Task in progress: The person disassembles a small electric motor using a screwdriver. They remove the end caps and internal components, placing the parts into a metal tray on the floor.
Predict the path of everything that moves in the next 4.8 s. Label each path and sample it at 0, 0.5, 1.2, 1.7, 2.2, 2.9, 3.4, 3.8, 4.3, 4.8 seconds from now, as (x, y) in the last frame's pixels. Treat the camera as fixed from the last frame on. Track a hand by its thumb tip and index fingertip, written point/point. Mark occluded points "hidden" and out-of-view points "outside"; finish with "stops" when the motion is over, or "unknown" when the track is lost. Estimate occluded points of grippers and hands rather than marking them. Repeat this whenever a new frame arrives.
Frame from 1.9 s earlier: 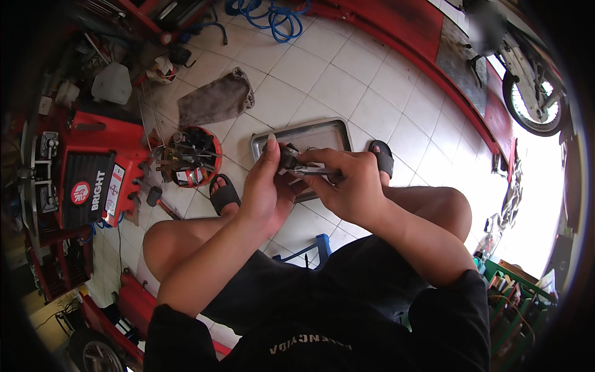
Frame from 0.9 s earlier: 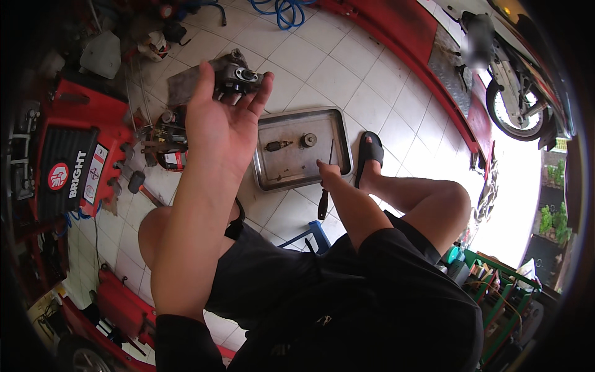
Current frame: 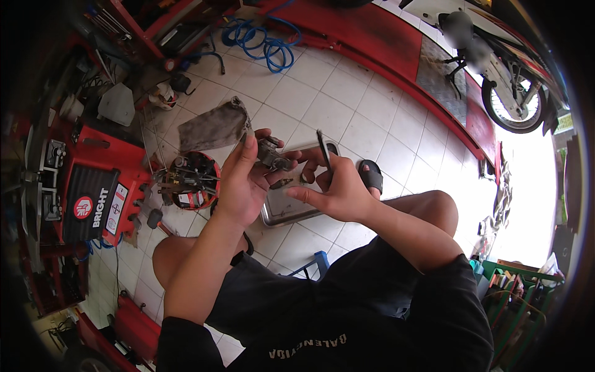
red screwdriver handle: (333, 184) (344, 180) (326, 183) (334, 191) (338, 196) (350, 201) (351, 205) (355, 184) (368, 211) (339, 178)
long screwdriver shaft: (324, 150) (355, 147) (312, 167) (305, 164) (345, 129) (309, 186) (312, 186) (336, 130) (357, 126) (322, 112)
motor end cap: (272, 155) (286, 158) (293, 178) (300, 174) (319, 154) (315, 194) stops
left hand: (247, 137)/(270, 134) (307, 174)/(274, 112) (313, 196)/(278, 126) (312, 191)/(283, 124) (277, 142)/(253, 112) (250, 128)/(244, 116) (270, 129)/(270, 122) (275, 149)/(261, 131) (248, 166)/(234, 147) (257, 167)/(242, 153)
right hand: (294, 197)/(300, 166) (317, 192)/(310, 140) (309, 212)/(291, 158) (312, 195)/(298, 155) (323, 147)/(317, 154) (313, 201)/(319, 190) (317, 198)/(324, 184) (326, 155)/(329, 158) (336, 184)/(355, 187) (321, 173)/(327, 177)

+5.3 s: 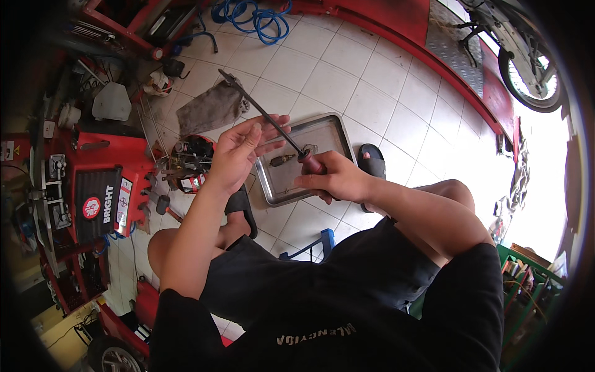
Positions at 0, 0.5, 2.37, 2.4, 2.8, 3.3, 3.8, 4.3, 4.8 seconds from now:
red screwdriver handle: (314, 169) (306, 170) (309, 217) (307, 217) (305, 206) (305, 192) (303, 187) (307, 191) (305, 200)
long screwdriver shaft: (262, 112) (235, 130) (209, 194) (208, 193) (196, 192) (205, 209) (209, 172) (213, 187) (232, 165)
left hand: (257, 125)/(278, 118) (256, 141)/(260, 137) (188, 192)/(202, 191) (189, 192)/(203, 191) (207, 201)/(215, 194) (255, 197)/(257, 196) (245, 180)/(250, 172) (255, 190)/(261, 184) (271, 185)/(273, 177)
right hand: (300, 183)/(306, 183) (293, 188)/(311, 184) (287, 224)/(290, 211) (287, 224)/(290, 210) (295, 217)/(294, 199) (297, 201)/(299, 186) (291, 198)/(303, 191) (296, 204)/(308, 201) (284, 223)/(298, 214)

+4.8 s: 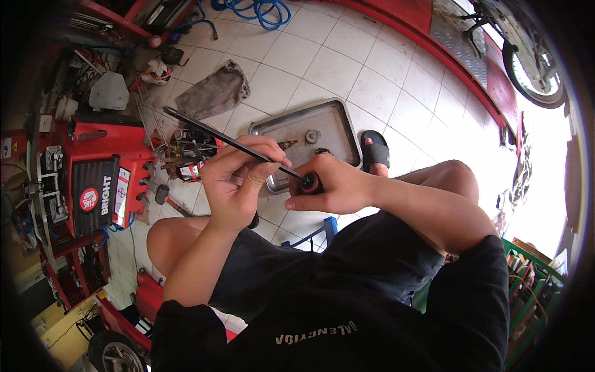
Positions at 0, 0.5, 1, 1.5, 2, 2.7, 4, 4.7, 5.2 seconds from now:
red screwdriver handle: (311, 183) (316, 209) (311, 212) (310, 215) (308, 219) (314, 197) (415, 98) (386, 126) (348, 169)
long screwdriver shaft: (234, 143) (240, 160) (248, 279) (255, 289) (244, 279) (246, 140) (427, 38) (377, 22) (318, 42)
motor armature: (286, 144) (286, 144) (286, 144) (286, 144) (286, 144) (286, 144) (283, 148) (271, 95) (265, 144)
left hand: (276, 164)/(278, 156) (283, 193)/(283, 179) (285, 255)/(290, 237) (288, 262)/(293, 242) (288, 255)/(290, 237) (287, 202)/(284, 155) (282, 157)/(277, 142) (270, 97)/(275, 97) (262, 174)/(274, 133)
right hand: (289, 207)/(304, 198) (302, 251)/(317, 234) (301, 223)/(299, 208) (301, 225)/(296, 210) (297, 229)/(300, 216) (290, 225)/(288, 207) (431, 56)/(406, 50) (361, 87)/(354, 81) (313, 172)/(309, 145)

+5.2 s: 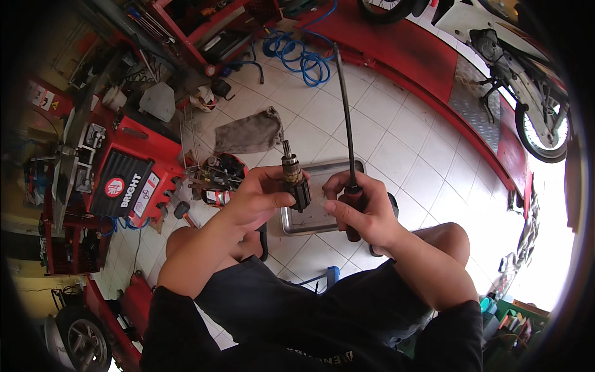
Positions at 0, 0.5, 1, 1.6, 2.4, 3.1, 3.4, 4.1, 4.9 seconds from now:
red screwdriver handle: (353, 209) (350, 197) (349, 200) (355, 203) (360, 205) (367, 200) (357, 205) (354, 206) (347, 210)
long screwdriver shaft: (346, 112) (342, 101) (344, 109) (368, 116) (360, 111) (370, 103) (353, 105) (345, 117) (307, 125)
motor armature: (295, 181) (305, 211) (308, 218) (306, 219) (310, 221) (302, 211) (302, 213) (303, 216) (308, 227)
left hand: (289, 201)/(303, 175) (291, 229)/(312, 207) (296, 239)/(319, 216) (294, 236)/(323, 218) (303, 239)/(323, 219) (294, 227)/(315, 212) (293, 228)/(313, 211) (299, 235)/(315, 214) (306, 245)/(313, 220)
right hand: (327, 206)/(328, 188) (328, 186)/(315, 174) (326, 193)/(316, 185) (358, 162)/(336, 165) (358, 162)/(331, 164) (371, 153)/(352, 171) (354, 159)/(334, 174) (346, 179)/(326, 178) (325, 235)/(309, 206)

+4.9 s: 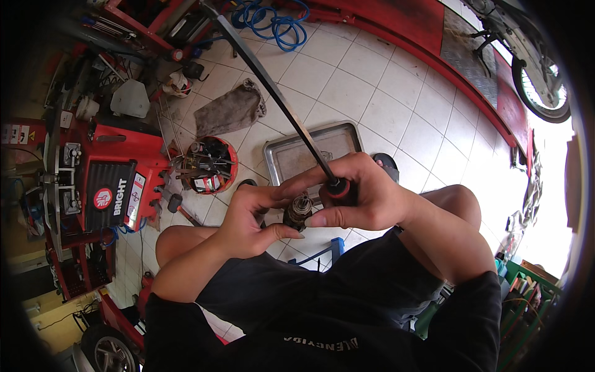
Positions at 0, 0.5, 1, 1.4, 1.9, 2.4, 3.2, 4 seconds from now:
red screwdriver handle: (339, 193) (337, 193) (338, 193) (346, 179) (349, 180) (347, 184) (333, 195) (336, 191)
long screwdriver shaft: (274, 93) (273, 92) (288, 91) (328, 82) (338, 83) (325, 80) (299, 92) (310, 97)
motor armature: (297, 212) (299, 218) (297, 218) (298, 215) (299, 213) (291, 202) (296, 213) (301, 217)
left hand: (298, 234)/(301, 204) (300, 243)/(304, 207) (298, 243)/(303, 205) (298, 240)/(305, 201) (297, 239)/(304, 200) (284, 227)/(304, 200) (276, 235)/(305, 217) (281, 233)/(313, 221)
right hand: (315, 226)/(291, 193) (315, 236)/(303, 195) (317, 239)/(291, 180) (322, 225)/(299, 151) (324, 216)/(310, 160) (322, 200)/(306, 155) (304, 212)/(287, 166) (306, 221)/(289, 175)

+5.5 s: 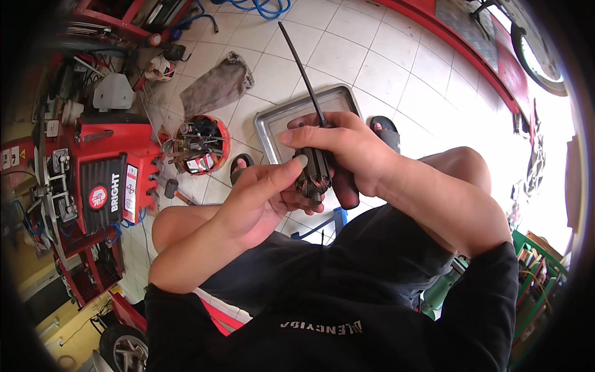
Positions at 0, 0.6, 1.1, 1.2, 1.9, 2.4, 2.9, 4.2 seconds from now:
red screwdriver handle: (342, 179) (338, 181) (341, 178) (343, 168) (345, 67) (328, 69) (365, 66) (329, 137)
long screwdriver shaft: (301, 73) (295, 75) (291, 75) (293, 57) outside (284, 8) outside (236, 40)
motor armature: (314, 169) (305, 164) (307, 171) (306, 170) (354, 44) (320, 76) (322, 91) (285, 144)
cylindrical motor housing: hidden hidden hidden hidden (318, 124) (307, 125) (289, 128) (304, 156)
left hand: (282, 158)/(314, 169) (273, 144)/(313, 165) (290, 166)/(311, 178) (292, 179)/(305, 178) (317, 137)/(306, 117) (323, 124)/(318, 116) (271, 116)/(288, 115) (284, 139)/(298, 133)
right hand: (287, 134)/(296, 141) (290, 127)/(295, 148) (289, 136)/(294, 139) (288, 140)/(297, 134) (337, 59)/(347, 39) (315, 87)/(324, 65) (309, 84)/(324, 50) (286, 168)/(285, 133)

